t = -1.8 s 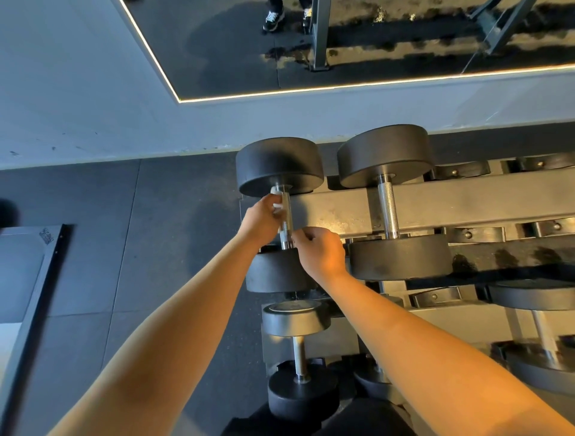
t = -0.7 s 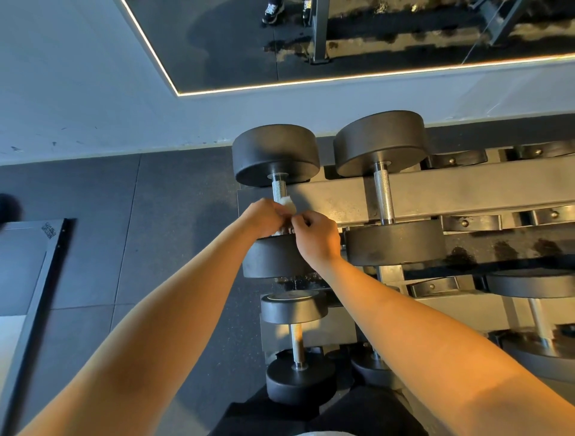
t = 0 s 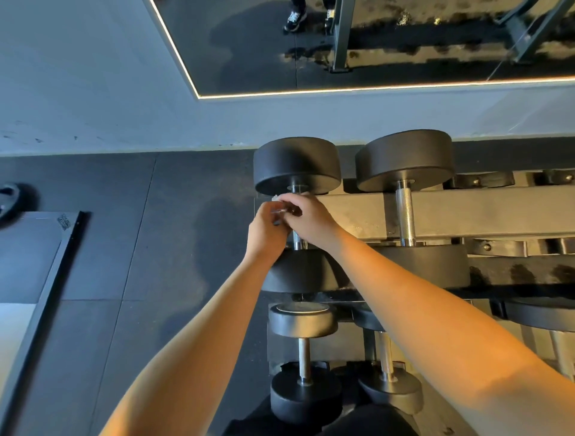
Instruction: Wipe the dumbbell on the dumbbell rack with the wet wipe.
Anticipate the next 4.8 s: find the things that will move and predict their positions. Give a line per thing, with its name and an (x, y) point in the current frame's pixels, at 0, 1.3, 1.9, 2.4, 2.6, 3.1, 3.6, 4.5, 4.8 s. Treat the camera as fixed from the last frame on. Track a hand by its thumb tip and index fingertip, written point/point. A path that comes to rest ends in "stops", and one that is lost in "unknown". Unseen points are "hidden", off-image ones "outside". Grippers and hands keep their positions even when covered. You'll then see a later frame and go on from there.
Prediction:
crumpled white wet wipe: (279, 205) (295, 237) (304, 219) (310, 206) (318, 223) (343, 286) (384, 398) (390, 334) (378, 345)
left hand: (285, 223)/(284, 206) (279, 228)/(286, 214) (280, 230)/(286, 214) (281, 228)/(287, 214) (277, 229)/(289, 217) (337, 300)/(346, 277) (374, 406)/(380, 410) (389, 337)/(385, 331) (388, 361)/(392, 359)
right hand: (287, 213)/(274, 205) (293, 231)/(288, 232) (302, 232)/(299, 233) (292, 222)/(312, 204) (308, 227)/(305, 224) (347, 286)/(341, 273) (397, 393)/(390, 385) (390, 363)/(390, 360) (398, 371)/(395, 363)

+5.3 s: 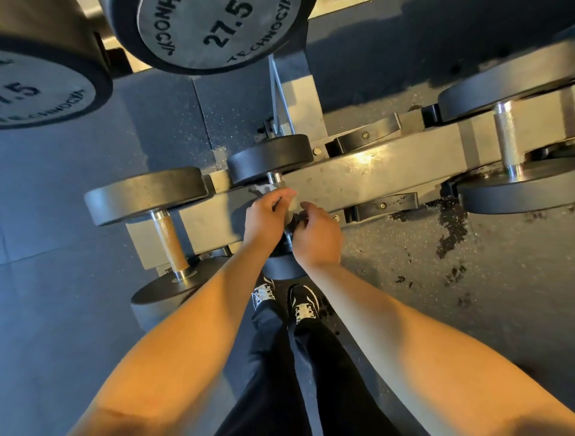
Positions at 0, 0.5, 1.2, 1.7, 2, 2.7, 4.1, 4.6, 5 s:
crumpled white wet wipe: (274, 191) (281, 206) (277, 209) (284, 193) (277, 176) (282, 181) (265, 187) (278, 203) (289, 217)
left hand: (288, 195)/(295, 192) (278, 181)/(284, 174) (283, 219)/(266, 185) (264, 217)/(271, 199) (264, 218)/(272, 200) (263, 219)/(271, 199) (262, 217)/(257, 193) (258, 222)/(264, 214) (279, 236)/(280, 209)
right hand: (301, 221)/(300, 207) (290, 219)/(289, 226) (289, 219)/(278, 199) (286, 197)/(287, 205) (273, 175)/(269, 184) (283, 184)/(278, 198) (263, 183)/(261, 190) (270, 211)/(282, 207) (290, 225)/(293, 230)

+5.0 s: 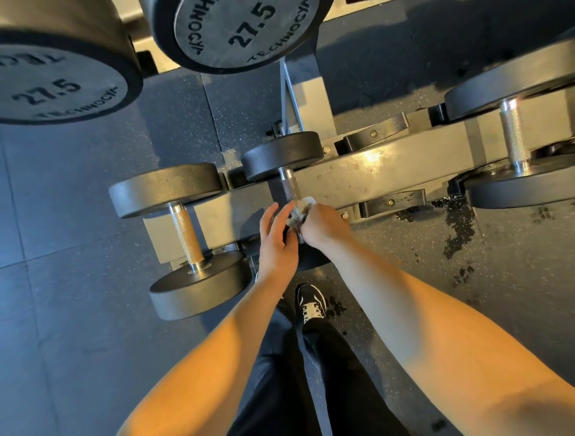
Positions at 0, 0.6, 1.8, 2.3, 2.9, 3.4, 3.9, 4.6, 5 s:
crumpled white wet wipe: (301, 211) (286, 182) (304, 219) (280, 186) (286, 177) (294, 213) (282, 177) (274, 203) (309, 175)
left hand: (291, 228)/(292, 203) (294, 187)/(283, 181) (299, 218)/(297, 235) (289, 186)/(292, 194) (291, 173)/(299, 190) (290, 216)/(290, 221) (284, 178)/(288, 201) (283, 197)/(289, 208) (300, 230)/(297, 204)
right hand: (302, 219)/(305, 224) (317, 226)/(317, 207) (320, 226)/(319, 205) (319, 225)/(319, 201) (318, 225)/(318, 203) (320, 226)/(317, 204) (322, 224)/(318, 205) (318, 219)/(322, 199) (313, 178)/(310, 172)

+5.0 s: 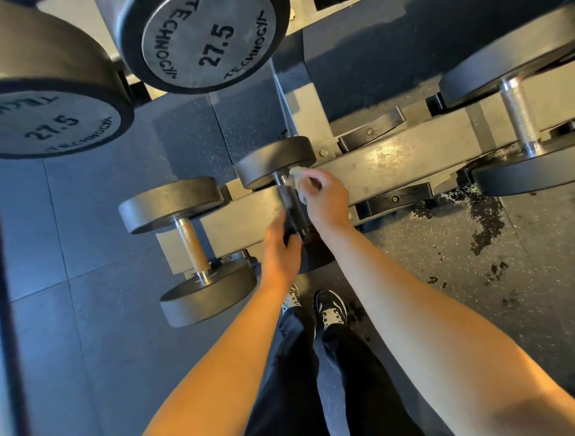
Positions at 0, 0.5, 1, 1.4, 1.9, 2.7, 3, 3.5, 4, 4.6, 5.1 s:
crumpled white wet wipe: (299, 179) (297, 191) (302, 222) (296, 203) (286, 182) (214, 232) (185, 243) (198, 247) (163, 245) (184, 227) (184, 229)
left hand: (296, 234)/(292, 208) (282, 243)/(284, 222) (281, 239)/(287, 220) (280, 228)/(286, 211) (281, 237)/(289, 216) (205, 238)/(212, 235) (145, 253)/(172, 255) (166, 255)/(166, 245) (150, 269)/(170, 271) (178, 222)/(180, 229) (186, 265)/(192, 272)
right hand: (303, 181)/(301, 176) (301, 195)/(299, 207) (310, 223)/(314, 227) (295, 206)/(298, 213) (284, 184)/(289, 194) (215, 240)/(210, 221) (218, 238)/(211, 231) (231, 248)/(231, 215) (162, 264)/(174, 250) (194, 235)/(190, 226) (197, 241)/(195, 228)

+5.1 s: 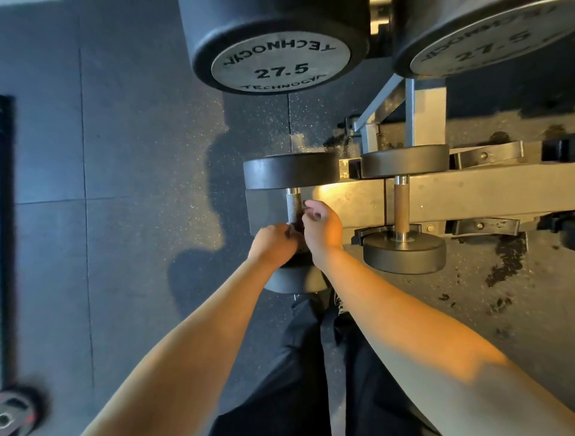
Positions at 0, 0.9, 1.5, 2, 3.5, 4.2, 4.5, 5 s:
crumpled white wet wipe: (300, 199) (302, 204) (290, 197) (297, 222) (295, 210) (289, 220) (289, 229) (299, 198)
left hand: (292, 235)/(294, 243) (297, 228)/(287, 209) (278, 229)/(287, 209) (276, 231)/(288, 215) (281, 214)/(289, 208) (293, 226)/(292, 233) (287, 240)/(285, 244) (292, 192)/(290, 209)
right hand: (310, 215)/(306, 200) (315, 196)/(317, 194) (295, 195)/(284, 203) (301, 222)/(299, 223) (300, 228)/(294, 204) (312, 227)/(301, 208) (314, 226)/(298, 212) (311, 227)/(301, 221)

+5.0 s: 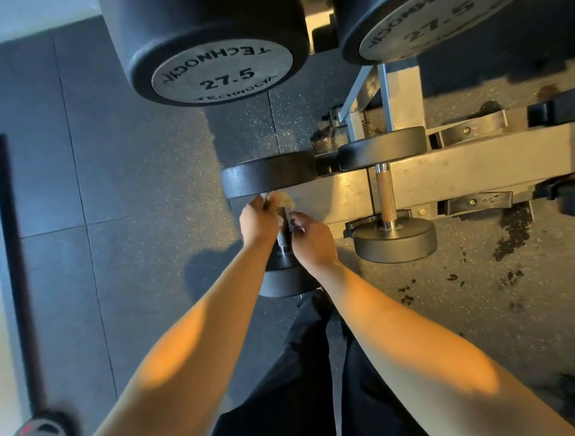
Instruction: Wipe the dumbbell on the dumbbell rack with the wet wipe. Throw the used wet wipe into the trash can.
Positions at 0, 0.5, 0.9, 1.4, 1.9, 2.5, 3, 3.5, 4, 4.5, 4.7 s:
crumpled white wet wipe: (280, 200) (277, 225) (283, 238) (276, 207) (274, 205) (298, 227) outside outside hidden hidden outside
left hand: (272, 194)/(273, 212) (282, 232)/(275, 238) (285, 257)/(289, 237) (262, 243)/(276, 224) (262, 239)/(275, 223) (292, 233)/(296, 214) (573, 180)/outside outside unknown
right hand: (295, 227)/(285, 222) (301, 229)/(295, 215) (279, 236)/(280, 233) (281, 210)/(281, 212) (282, 213)/(284, 216) (302, 237)/(305, 236) outside outside unknown

